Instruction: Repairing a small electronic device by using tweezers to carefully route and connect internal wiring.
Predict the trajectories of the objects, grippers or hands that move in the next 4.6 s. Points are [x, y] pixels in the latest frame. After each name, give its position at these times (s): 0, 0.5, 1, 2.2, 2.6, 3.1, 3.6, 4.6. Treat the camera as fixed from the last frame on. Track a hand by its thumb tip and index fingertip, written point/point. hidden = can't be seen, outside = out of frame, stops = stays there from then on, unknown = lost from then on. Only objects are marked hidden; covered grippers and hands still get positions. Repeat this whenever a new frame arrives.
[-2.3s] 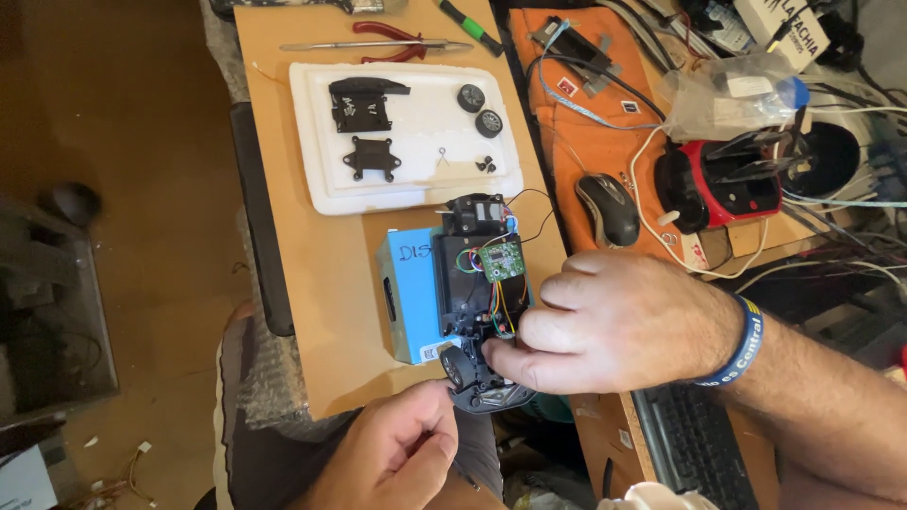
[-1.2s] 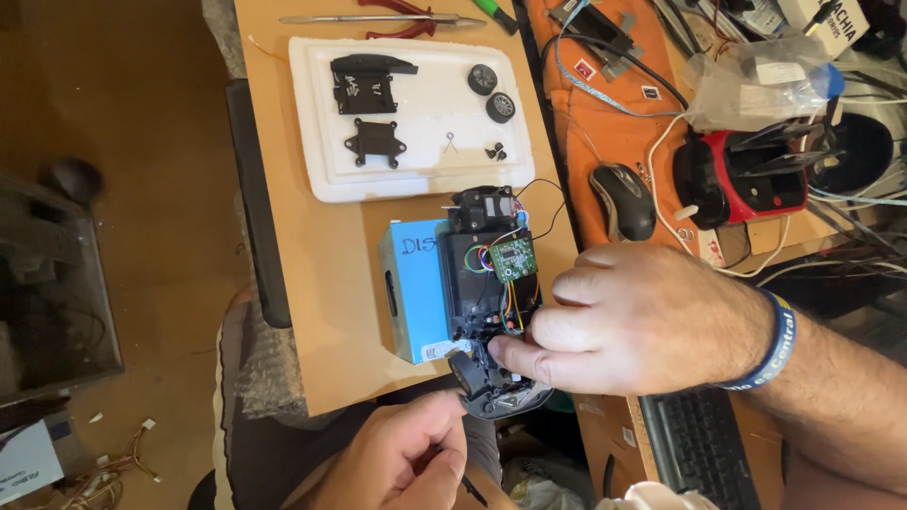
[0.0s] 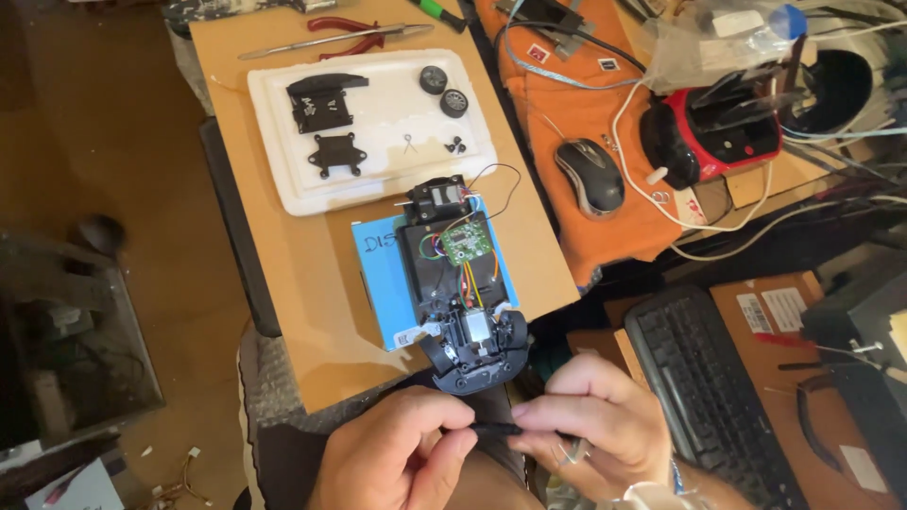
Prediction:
curved metal tweezers: [572, 452] [575, 388] [564, 380] [553, 375] [540, 383] [543, 373] [542, 350] [538, 330]
thin black plastic steering bar: [493, 428] [493, 379] [494, 364] [486, 361] [485, 362] [485, 359] [479, 356] [482, 352]
left hand: [465, 427]/[466, 419] [457, 406]/[450, 387] [440, 377]/[453, 373] [434, 359]/[447, 340] [434, 356]/[444, 344] [433, 364]/[446, 349] [435, 364]/[445, 332] [432, 357]/[446, 342]
right hand: [510, 442]/[515, 412] [528, 375]/[530, 359] [524, 367]/[524, 348] [534, 370]/[526, 347] [531, 377]/[528, 359] [544, 370]/[534, 351] [528, 357]/[529, 344] [522, 353]/[530, 342]

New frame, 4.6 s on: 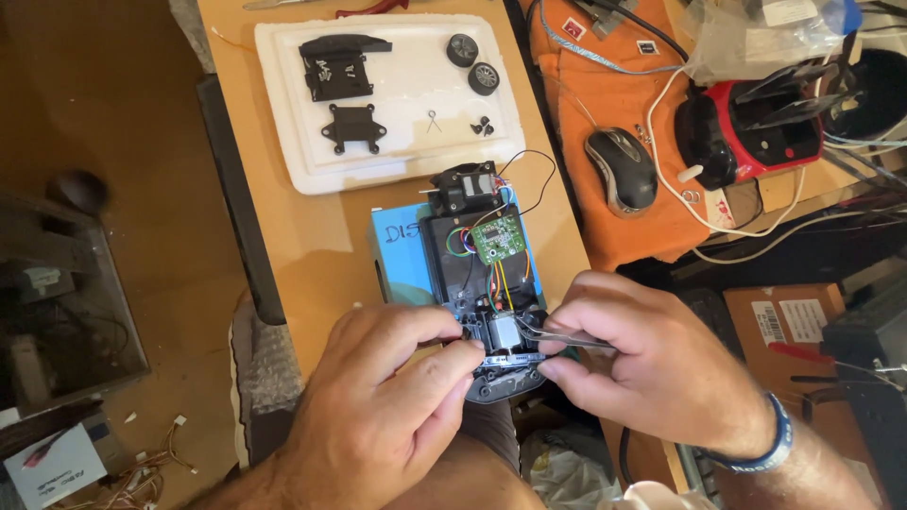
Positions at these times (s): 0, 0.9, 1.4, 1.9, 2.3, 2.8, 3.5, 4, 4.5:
curved metal tweezers: [567, 337] [580, 323] [569, 330] [582, 368] [631, 407] [635, 469] [629, 472] [589, 381] [581, 389]
thin black plastic steering bar: [510, 360] [509, 354] [509, 356] [512, 359] [552, 399] [553, 452] [526, 479] [517, 375] [517, 366]
left hand: [460, 367]/[475, 350] [461, 369]/[478, 347] [464, 373]/[479, 350] [465, 369]/[478, 350] [463, 378]/[478, 350] [514, 466]/[524, 414] [540, 502]/[532, 423] [472, 381]/[470, 351] [471, 372]/[471, 350]
right hand: [548, 360]/[558, 349] [540, 358]/[545, 347] [540, 347]/[546, 351] [553, 359]/[553, 352] [588, 403]/[593, 387] [581, 508]/[573, 455] [558, 474]/[552, 443] [571, 381]/[566, 358] [560, 386]/[560, 361]

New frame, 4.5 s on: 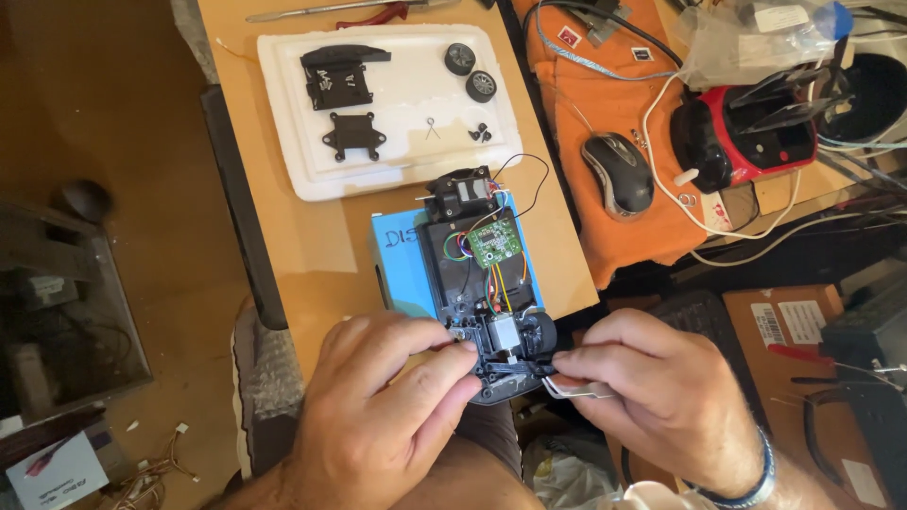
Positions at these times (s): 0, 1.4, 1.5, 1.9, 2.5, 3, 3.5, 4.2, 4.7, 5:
curved metal tweezers: [580, 390] [573, 397] [569, 387] [559, 375] [579, 376] [539, 372] [554, 355] [574, 350] [569, 368] [570, 363]
left hand: [471, 372]/[470, 351] [468, 365]/[468, 351] [467, 365]/[469, 350] [467, 363]/[468, 349] [467, 364]/[471, 350] [465, 363]/[482, 353] [490, 392]/[481, 366] [492, 397]/[478, 353] stops
right hand: [560, 387]/[558, 362] [546, 367]/[549, 349] [542, 367]/[545, 350] [546, 361]/[543, 357] [552, 362]/[544, 342] [556, 360]/[547, 348] [550, 344]/[544, 343] [550, 351]/[549, 338] [546, 357]/[541, 348] [548, 355]/[542, 346]

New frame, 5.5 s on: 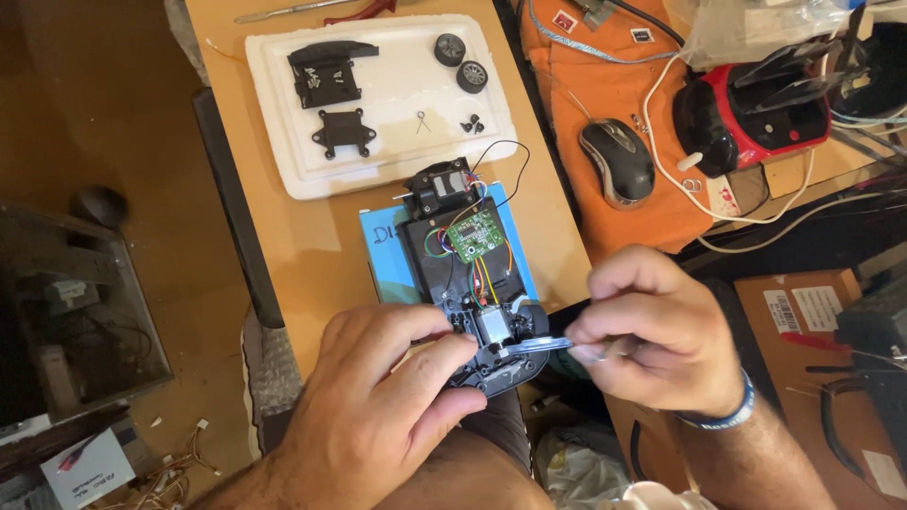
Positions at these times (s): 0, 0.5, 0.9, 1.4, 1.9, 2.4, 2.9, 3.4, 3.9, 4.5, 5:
curved metal tweezers: [607, 350] [703, 359] [649, 394] [620, 436] [624, 417] [626, 415] [623, 413] [633, 404] [666, 377] [573, 298] [561, 314]
thin black plastic steering bar: [539, 344] [602, 366] [572, 399] [533, 422] [543, 414] [546, 416] [543, 415] [555, 402] [592, 362] [536, 283] hidden
small silver motor: [493, 326] [498, 326] [497, 333] [500, 325] [508, 318] [510, 313] [495, 288] hidden hidden hidden hidden
left hand: [485, 392]/[466, 348] [485, 372]/[493, 338] [507, 360]/[505, 325] [530, 354]/[503, 325] [527, 334]/[512, 327] [511, 307]/[499, 315] [480, 242]/[481, 258] [517, 325]/[527, 296] [466, 294]/[521, 270] [479, 286]/[501, 273] [486, 280]/[484, 272]
right hand: [576, 346]/[578, 333] [643, 369]/[644, 355] [608, 402]/[601, 392] [576, 430]/[565, 413] [580, 413]/[573, 405] [583, 413]/[577, 408] [580, 412]/[574, 408] [585, 401]/[577, 393] [618, 365]/[612, 359] [548, 289]/[548, 265] [502, 302]/[523, 278]

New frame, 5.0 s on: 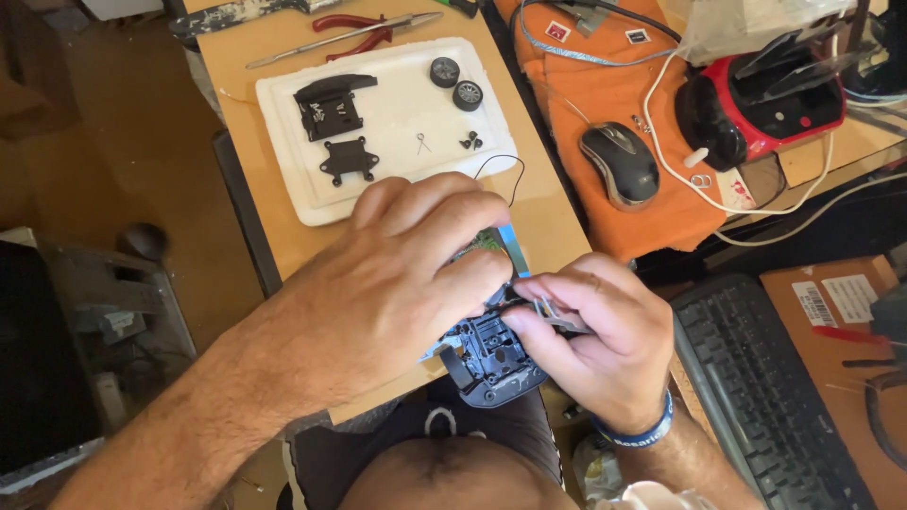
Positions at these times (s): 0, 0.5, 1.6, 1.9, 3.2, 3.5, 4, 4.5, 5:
curved metal tweezers: [561, 319] [545, 318] [659, 321] [640, 312] [601, 279] [609, 280] [622, 281] [646, 317] [598, 365]
small wire torsion spring: [421, 142] [421, 142] [421, 142] [421, 142] hidden hidden hidden hidden [537, 322]
left hand: [481, 290]/[478, 283] [478, 298]/[476, 287] [363, 298]/[372, 269] [294, 325]/[299, 302] [404, 133]/[423, 145] [401, 133]/[421, 148] [387, 132]/[410, 135] [507, 276]/[506, 254] [518, 326]/[528, 276]
right hand: [504, 310]/[522, 286] [517, 297]/[530, 307] [672, 338]/[648, 334] [639, 326]/[638, 310] [593, 282]/[585, 263] [598, 282]/[591, 264] [635, 285]/[608, 267] [566, 329]/[593, 283] [537, 325]/[552, 313]

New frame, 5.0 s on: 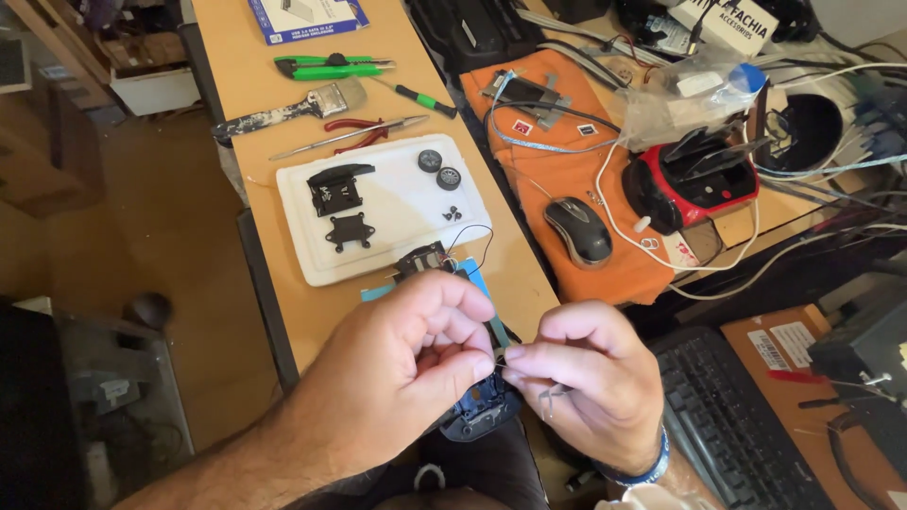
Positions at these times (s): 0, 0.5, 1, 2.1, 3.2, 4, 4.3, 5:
curved metal tweezers: [553, 395] [554, 400] [535, 442] [592, 388] [578, 411] [583, 439] [584, 460] hidden
small wire torsion spring: [500, 360] [502, 376] [514, 383] [521, 417] [526, 460] [516, 455] [508, 461] hidden
left hand: [483, 362]/[491, 320] [481, 368]/[486, 324] [493, 376]/[481, 341] [499, 437]/[471, 470] outside/[503, 457] outside/[500, 454] [492, 471]/[468, 470] outside
right hand: [503, 364]/[512, 352] [507, 386]/[513, 369] [524, 377]/[526, 382] [535, 410]/[526, 406] [523, 456]/[525, 448] [521, 455]/[515, 441] [523, 461]/[518, 439] unknown

